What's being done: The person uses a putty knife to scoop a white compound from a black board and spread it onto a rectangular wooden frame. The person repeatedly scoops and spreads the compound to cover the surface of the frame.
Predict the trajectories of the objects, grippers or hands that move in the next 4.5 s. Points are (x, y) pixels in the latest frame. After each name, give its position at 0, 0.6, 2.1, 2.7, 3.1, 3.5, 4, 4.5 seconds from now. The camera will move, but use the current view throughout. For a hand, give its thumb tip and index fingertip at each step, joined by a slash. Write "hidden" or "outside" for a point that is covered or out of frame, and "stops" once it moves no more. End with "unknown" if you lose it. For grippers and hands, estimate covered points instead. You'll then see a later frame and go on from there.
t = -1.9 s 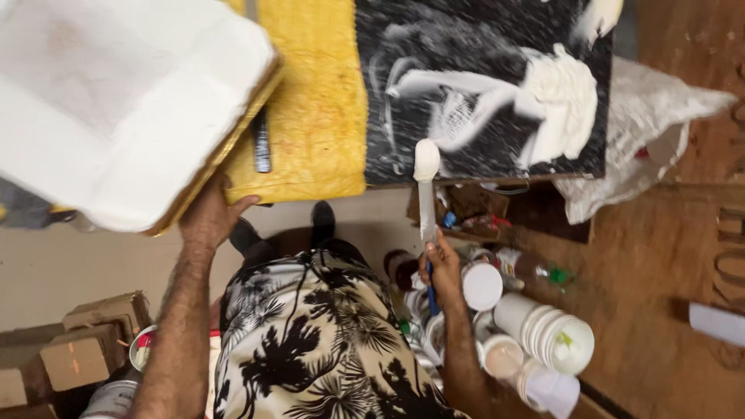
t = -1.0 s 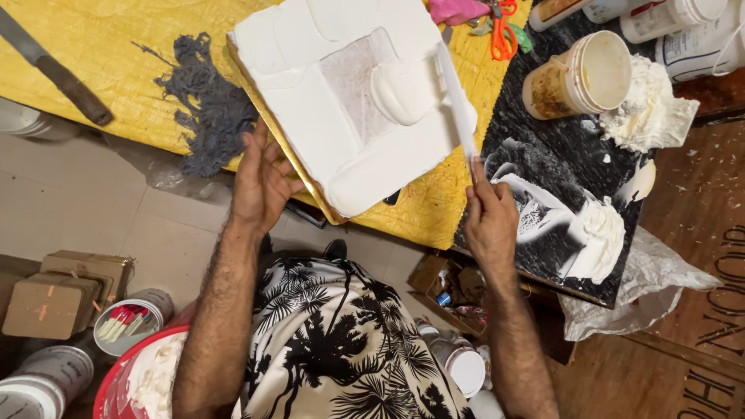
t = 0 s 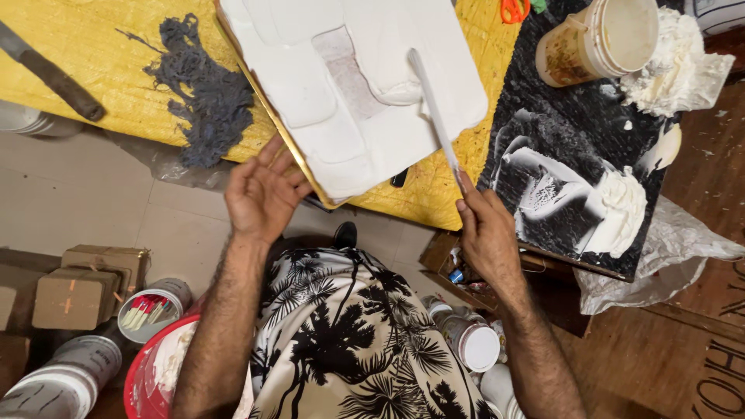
blue-handled palette knife: (445, 140) (475, 141) (429, 176) (477, 106) (406, 106) (466, 111) (392, 160) (502, 149)
left hand: (252, 156)/(286, 130) (300, 185)/(311, 156) (313, 184)/(319, 148) (267, 154)/(286, 126) (287, 166)/(307, 136) (285, 160)/(307, 133) (299, 164)/(313, 135) (242, 153)/(292, 140)
right hand: (460, 205)/(459, 177) (483, 204)/(487, 177) (452, 220)/(448, 194) (481, 160)/(488, 137) (429, 162)/(424, 134) (472, 173)/(469, 159) (426, 215)/(421, 187) (498, 205)/(510, 180)

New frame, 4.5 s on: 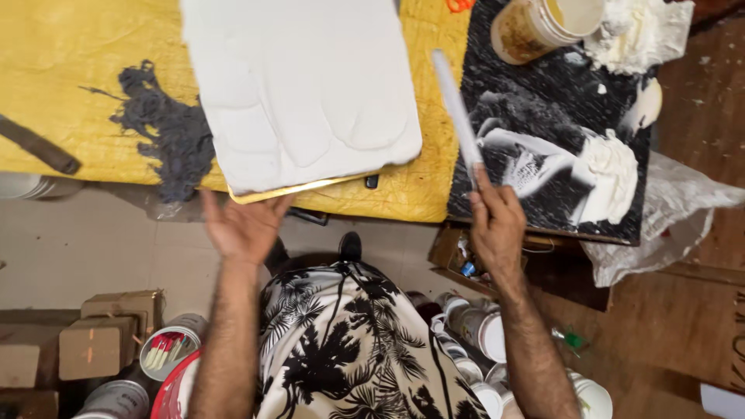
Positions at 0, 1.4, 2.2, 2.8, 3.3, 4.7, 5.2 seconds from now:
blue-handled palette knife: (466, 137) (450, 131) (434, 102) (371, 135) (359, 172) (335, 184) (441, 129)
square white-frosted cake on gold board: (303, 79) (294, 73) (282, 77) (284, 76) (287, 83) (292, 71) (295, 80)
left hand: (205, 188)/(257, 164) (174, 174)/(248, 153) (184, 179)/(259, 155) (187, 178)/(261, 152) (195, 185)/(260, 160) (228, 182)/(287, 162) (166, 184)/(246, 159)
right hand: (472, 195)/(479, 168) (463, 185)/(467, 160) (449, 154)/(450, 129) (406, 196)/(399, 171) (396, 224)/(389, 198) (389, 230)/(374, 215) (455, 183)/(458, 157)

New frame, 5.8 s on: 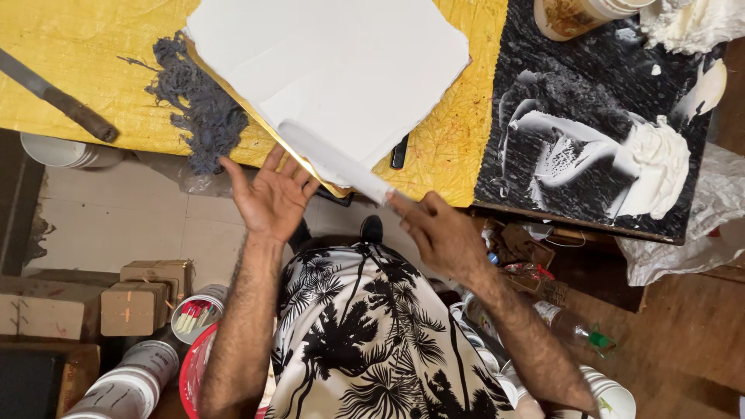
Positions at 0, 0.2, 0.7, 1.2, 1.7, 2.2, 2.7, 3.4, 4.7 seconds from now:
blue-handled palette knife: (363, 180) (397, 147) (479, 116) (338, 191) (596, 245) (649, 211) (563, 230) (628, 211) (633, 219)
square white-frosted cake on gold board: (326, 58) (324, 55) (333, 62) (329, 49) (397, 93) stops
left hand: (221, 163)/(289, 139) (256, 170)/(312, 157) (219, 166)/(286, 143) (223, 162)/(288, 137) (360, 193)/(351, 183) (371, 219)/(344, 188) (371, 219)/(348, 189) (365, 211)/(342, 184) (367, 212)/(348, 185)
right hand: (408, 224)/(397, 201) (435, 210)/(427, 187) (489, 171)/(492, 143) (387, 230)/(376, 202) (576, 267)/(593, 258) (637, 227)/(659, 217) (566, 269)/(572, 243) (612, 238)/(611, 233) (610, 251)/(619, 239)

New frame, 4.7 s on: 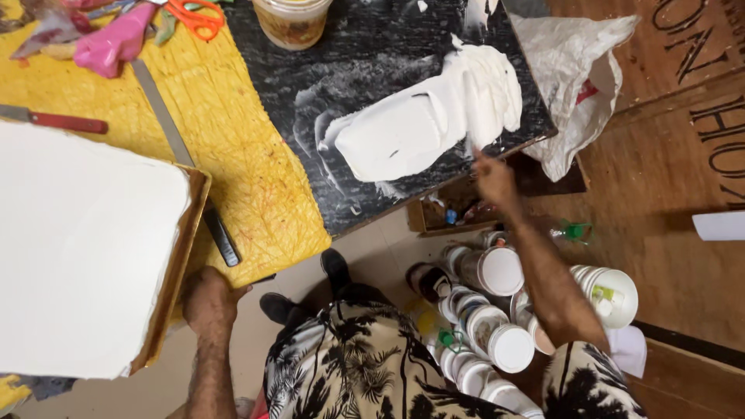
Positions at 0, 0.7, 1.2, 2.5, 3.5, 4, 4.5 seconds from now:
blue-handled palette knife: (471, 130) (455, 136) (427, 136) (469, 141) (351, 184) (397, 198) (409, 197)
right hand: (474, 169)/(475, 153) (451, 175)/(459, 159) (420, 178)/(421, 158) (462, 179)/(461, 171) (383, 204)/(390, 206) (411, 210)/(401, 188) (435, 231)/(428, 214)

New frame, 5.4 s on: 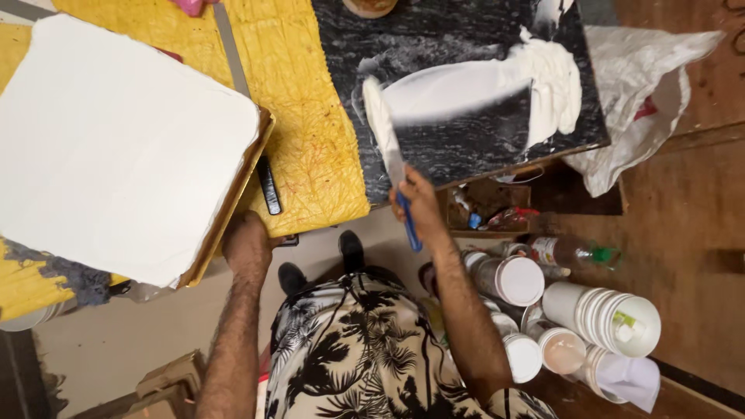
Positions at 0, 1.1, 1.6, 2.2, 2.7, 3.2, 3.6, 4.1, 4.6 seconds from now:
blue-handled palette knife: (392, 161) (427, 135) (466, 128) (446, 168) (416, 170) (403, 155) (480, 145) (432, 167) (506, 169)
square white-frosted cake on gold board: (126, 151) (126, 151) (126, 151) (126, 151) (126, 151) (126, 151) (126, 151) (110, 176) (212, 159)
left hand: (282, 240)/(251, 221) (284, 230)/(259, 217) (265, 243)/(239, 233) (284, 243)/(258, 232) (285, 248)/(256, 234) (282, 242)/(255, 226) (288, 243)/(257, 228) (262, 233)/(250, 222) (280, 247)/(246, 234)
right hand: (403, 181)/(404, 159) (436, 170)/(447, 149) (462, 184)/(475, 156) (450, 207)/(444, 205) (433, 211)/(443, 194) (426, 194)/(434, 174) (469, 193)/(476, 181) (444, 205)/(435, 212) (515, 218)/(516, 196)

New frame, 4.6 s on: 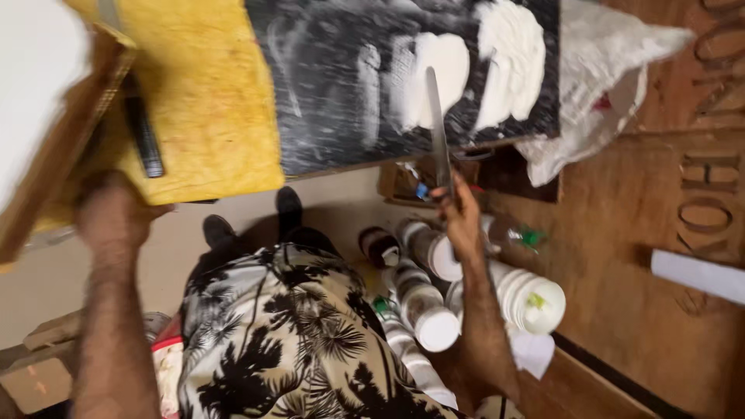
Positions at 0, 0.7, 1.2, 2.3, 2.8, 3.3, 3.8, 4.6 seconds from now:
blue-handled palette knife: (440, 145) (401, 190) (170, 141) outside outside (386, 137) (502, 99) (483, 103)
square white-frosted cake on gold board: (23, 87) outside outside outside outside (56, 66) (67, 54) (80, 52)
left hand: (173, 211)/(124, 193) (80, 206)/(75, 194) outside outside outside outside (15, 225)/(65, 158) (32, 214)/(44, 169)
right hand: (442, 200)/(446, 176) (419, 218)/(410, 199) (214, 198)/(178, 127) outside outside (389, 167)/(392, 168) (500, 137)/(508, 114) (485, 131)/(486, 109)

